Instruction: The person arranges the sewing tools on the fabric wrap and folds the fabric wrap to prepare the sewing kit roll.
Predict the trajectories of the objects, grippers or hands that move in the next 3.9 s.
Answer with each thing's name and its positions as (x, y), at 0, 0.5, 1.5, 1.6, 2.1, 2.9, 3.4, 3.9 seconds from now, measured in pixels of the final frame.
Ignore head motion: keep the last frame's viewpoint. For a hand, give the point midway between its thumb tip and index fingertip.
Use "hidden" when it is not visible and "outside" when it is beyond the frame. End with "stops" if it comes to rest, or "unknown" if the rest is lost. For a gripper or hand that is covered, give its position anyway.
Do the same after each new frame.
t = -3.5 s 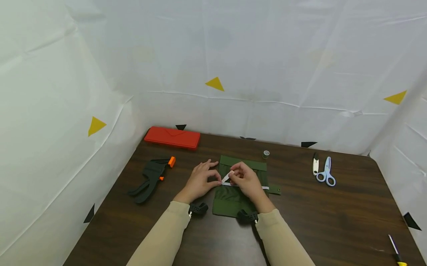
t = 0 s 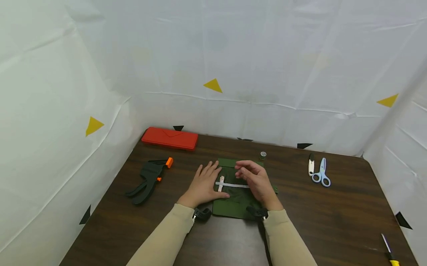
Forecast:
right hand: (239, 165) (273, 158) (261, 151) (260, 152) (261, 154) (267, 154) (269, 155) (259, 156)

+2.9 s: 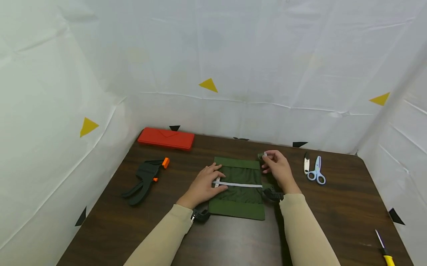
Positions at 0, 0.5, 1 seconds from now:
green thread spool: (262, 156) (263, 158) (252, 158)

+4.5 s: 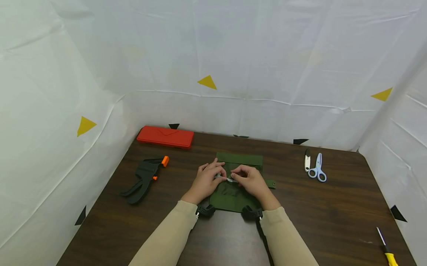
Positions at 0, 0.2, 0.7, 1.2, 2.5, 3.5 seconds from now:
right hand: (231, 173) (231, 174) (228, 175) (229, 175) (229, 177) (265, 158)

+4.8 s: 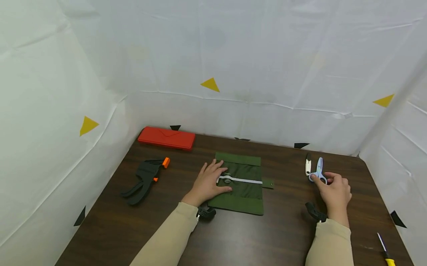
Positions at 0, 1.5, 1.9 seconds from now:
light blue scissors: (319, 172) (333, 160) hidden
right hand: (317, 173) (329, 162) unknown

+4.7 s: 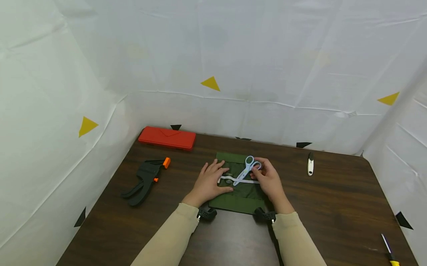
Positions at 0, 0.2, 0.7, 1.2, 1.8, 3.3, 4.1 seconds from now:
light blue scissors: (248, 169) (247, 169) (243, 173) (240, 175) (237, 178) stops
right hand: (252, 162) (254, 163) (250, 165) (246, 168) (242, 171) (310, 160) (310, 161)

